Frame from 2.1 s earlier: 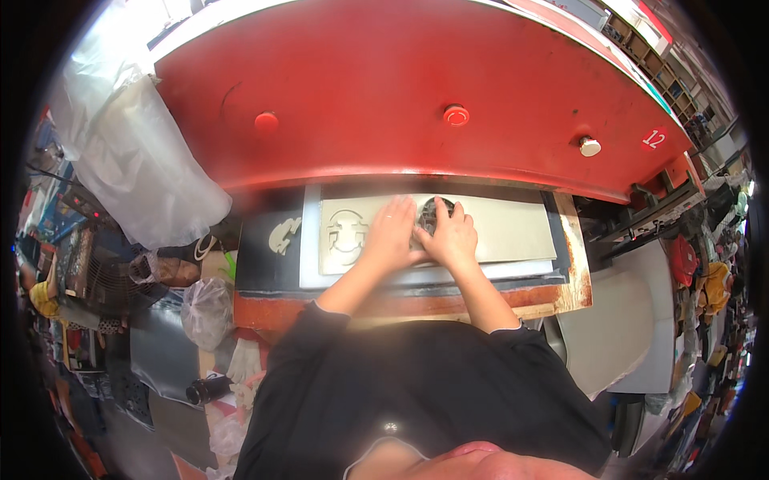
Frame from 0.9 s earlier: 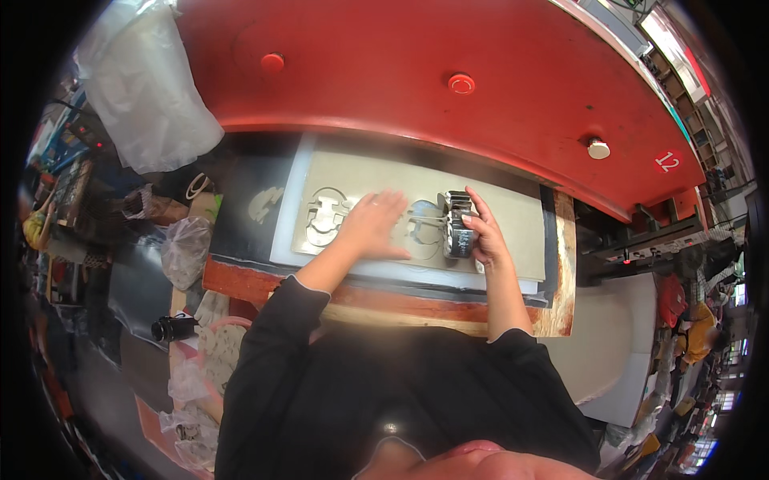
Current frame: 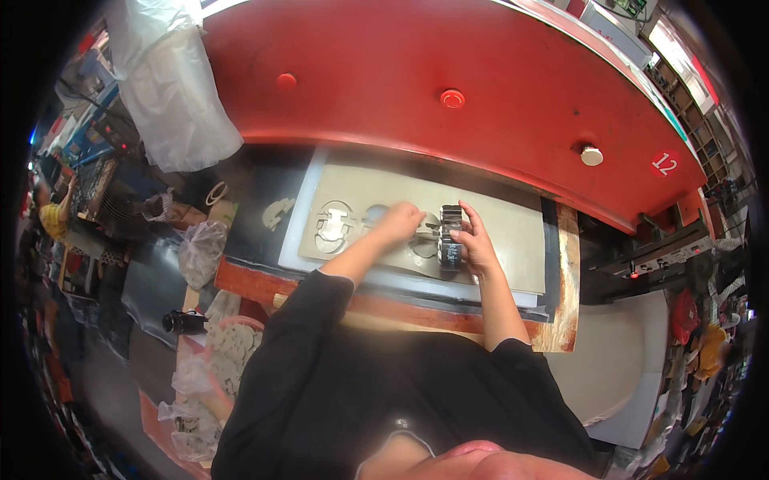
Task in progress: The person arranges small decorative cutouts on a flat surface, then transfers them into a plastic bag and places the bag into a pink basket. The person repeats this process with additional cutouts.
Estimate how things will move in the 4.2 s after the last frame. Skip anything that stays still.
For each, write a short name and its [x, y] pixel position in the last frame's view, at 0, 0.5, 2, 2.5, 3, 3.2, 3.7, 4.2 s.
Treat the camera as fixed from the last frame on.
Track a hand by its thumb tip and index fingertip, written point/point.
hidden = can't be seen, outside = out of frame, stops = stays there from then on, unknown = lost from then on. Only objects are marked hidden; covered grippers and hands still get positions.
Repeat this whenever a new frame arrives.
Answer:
black metal cutting die: [451, 238] [449, 237] [500, 231] [469, 244] [468, 243] [469, 243] [469, 243] hidden
beige material sheet: [425, 221] [425, 221] [423, 223] [425, 227] [426, 225] [428, 222] [433, 187] hidden
wooden sliding press tray with white board: [390, 298] [390, 298] [390, 298] [390, 298] [390, 298] [395, 296] [419, 232] [428, 211]
curved beige cutout: [429, 223] [280, 187] hidden hidden hidden hidden hidden hidden
left hand: [424, 215]/[416, 224] [265, 189]/[276, 190] [420, 237]/[415, 238] [417, 238]/[415, 231] [419, 241]/[417, 233] [422, 242]/[423, 228] [435, 267]/[428, 253] [437, 229]/[434, 211]
right hand: [450, 233]/[459, 203] [448, 234]/[456, 202] [507, 219]/[504, 202] [458, 245]/[472, 214] [464, 250]/[489, 225] [448, 304]/[463, 293] [490, 220]/[492, 227] [527, 191]/[530, 198]

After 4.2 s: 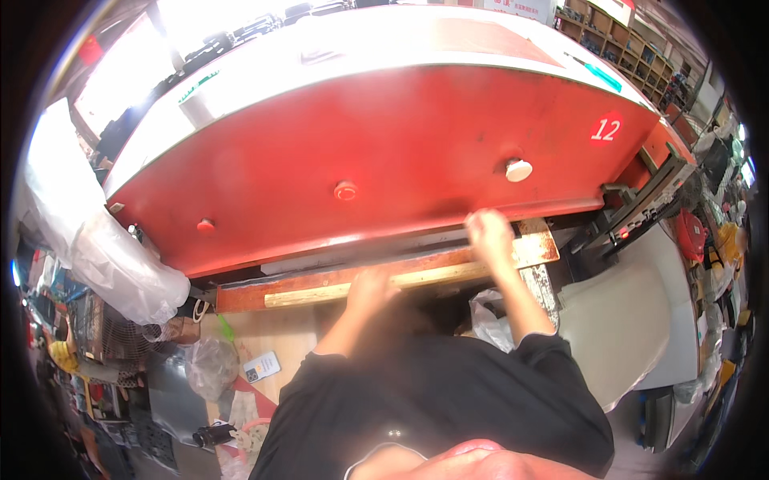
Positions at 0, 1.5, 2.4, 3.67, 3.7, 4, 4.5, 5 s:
black metal cutting die: hidden [413, 296] [474, 302] [464, 319] [464, 319] [466, 321] [470, 322] [545, 324]
beige material sheet: hidden [387, 292] [387, 301] [397, 302] stops
wooden sliding press tray with white board: [390, 266] [403, 371] stops
left hand: [397, 291]/[388, 275] [423, 334]/[398, 288] [426, 347]/[405, 304] [405, 296]/[402, 289] [408, 298]/[404, 288] [417, 309]/[414, 302] [421, 310]/[414, 295] [422, 312]/[414, 287]
right hand: [469, 222]/[476, 226] [405, 304]/[413, 270] [492, 275]/[476, 261] [467, 293]/[465, 265] [467, 293]/[466, 265] [467, 293]/[466, 265] [474, 289]/[470, 263] [535, 308]/[548, 280]

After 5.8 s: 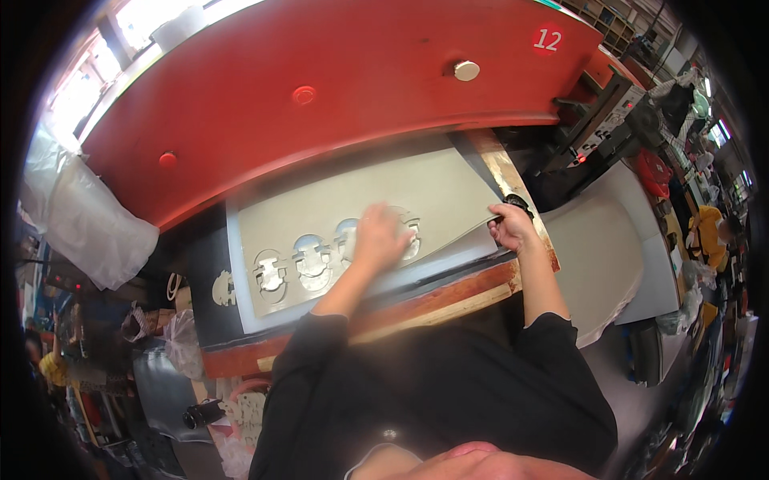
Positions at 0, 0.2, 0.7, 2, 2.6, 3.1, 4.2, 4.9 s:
beige material sheet: [368, 223] [366, 216] [361, 200] [364, 193] [358, 184] [362, 208] [352, 219] [314, 219]
small beige cutout pieces: hidden hidden hidden [422, 211] [376, 188] [394, 206] hidden hidden
left hand: [411, 239]/[399, 215] [425, 261]/[413, 222] [377, 181]/[395, 200] [363, 159]/[379, 178] [360, 150]/[373, 166] [371, 224]/[358, 198] [411, 298]/[402, 295] [341, 268]/[337, 254]
right hand: [490, 205]/[489, 207] [488, 178]/[488, 181] [419, 202]/[419, 191] [428, 206]/[421, 214] [369, 204]/[367, 193] [379, 204]/[381, 198] [414, 248]/[401, 219] [395, 159]/[381, 167]

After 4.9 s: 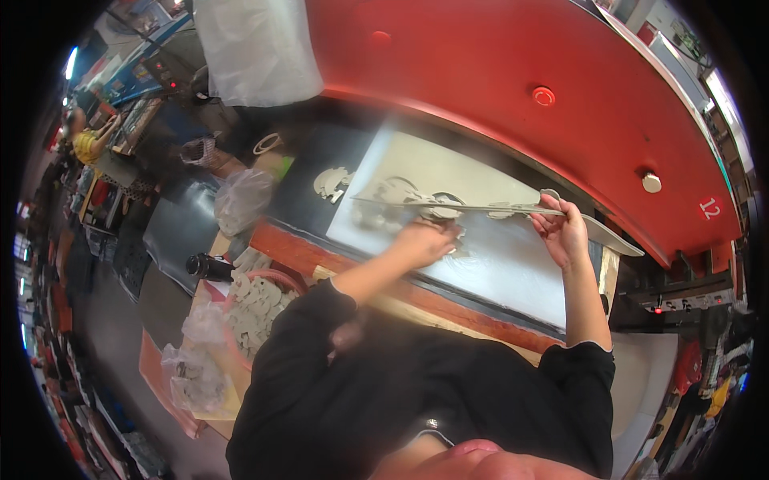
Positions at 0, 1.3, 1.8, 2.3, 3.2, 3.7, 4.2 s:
beige material sheet: [463, 192] [480, 192] [488, 193] [488, 184] [499, 188] [509, 210] [519, 213]
pile of beige cutouts: [332, 184] [332, 184] [329, 187] [324, 199] [332, 184] [325, 197] [325, 197]
left hand: [450, 248]/[454, 233] [441, 213]/[438, 204] [321, 190]/[309, 184] [396, 180]/[395, 173] [334, 185]/[314, 173] [483, 238]/[482, 219] [483, 262]/[485, 244]
right hand: [561, 202]/[543, 198] [564, 216]/[545, 204] [557, 234]/[543, 223] [568, 231]/[556, 219] [564, 228]/[554, 218] [541, 260]/[532, 251] [524, 278]/[520, 272]

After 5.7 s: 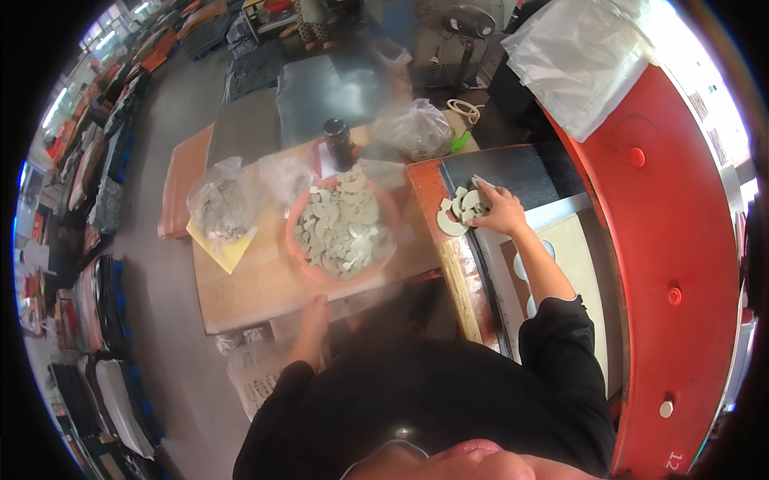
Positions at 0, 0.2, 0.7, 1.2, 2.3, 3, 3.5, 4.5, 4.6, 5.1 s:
pile of beige cutouts: [464, 209] [447, 205] [384, 208] hidden hidden hidden hidden hidden hidden hidden
pink basket: [342, 230] [341, 229] [336, 222] [319, 217] [339, 226] [345, 232] stops
clear empty plastic bag: hidden hidden hidden [579, 39] [581, 55] [345, 213] [275, 239] [294, 257] [292, 258] [288, 252]
left hand: [326, 296]/[325, 294] [342, 286]/[340, 282] [365, 218]/[373, 217] [313, 211]/[308, 189] [337, 226]/[330, 210] [304, 205]/[306, 184] [275, 231]/[268, 223] [272, 243]/[264, 238] [266, 242]/[260, 241] [269, 233]/[265, 224]
right hand: [471, 226]/[479, 182] [451, 226]/[460, 183] [366, 240]/[373, 203] [505, 106]/[514, 97] [487, 138]/[493, 132] [401, 164]/[386, 165] [298, 221]/[279, 199] [299, 241]/[294, 232] [297, 239]/[294, 225] [300, 233]/[303, 232]

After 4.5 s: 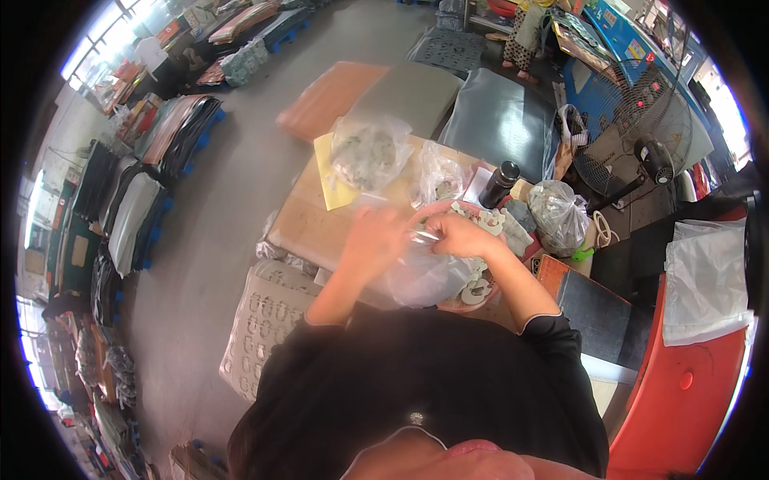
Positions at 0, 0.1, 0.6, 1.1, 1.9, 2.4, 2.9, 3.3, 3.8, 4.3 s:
clear empty plastic bag: [418, 262] [416, 261] [415, 253] [415, 243] [402, 185] [428, 192] [468, 147] [506, 185] [489, 211] [481, 221]
left hand: [411, 237]/[407, 228] [405, 231]/[401, 227] [414, 227]/[418, 218] [419, 227]/[420, 230] [399, 160]/[401, 167] [365, 156]/[373, 147] [404, 110]/[407, 104] [455, 196]/[465, 190] [437, 208]/[445, 203] [415, 224]/[430, 219]
right hand: [430, 251]/[432, 240] [430, 248]/[435, 235] [433, 243]/[435, 243] [421, 241]/[428, 243] [423, 206]/[434, 157] [487, 174]/[482, 166] [546, 171]/[548, 158] [538, 226]/[548, 221] [519, 267]/[522, 263] [503, 284]/[507, 279]

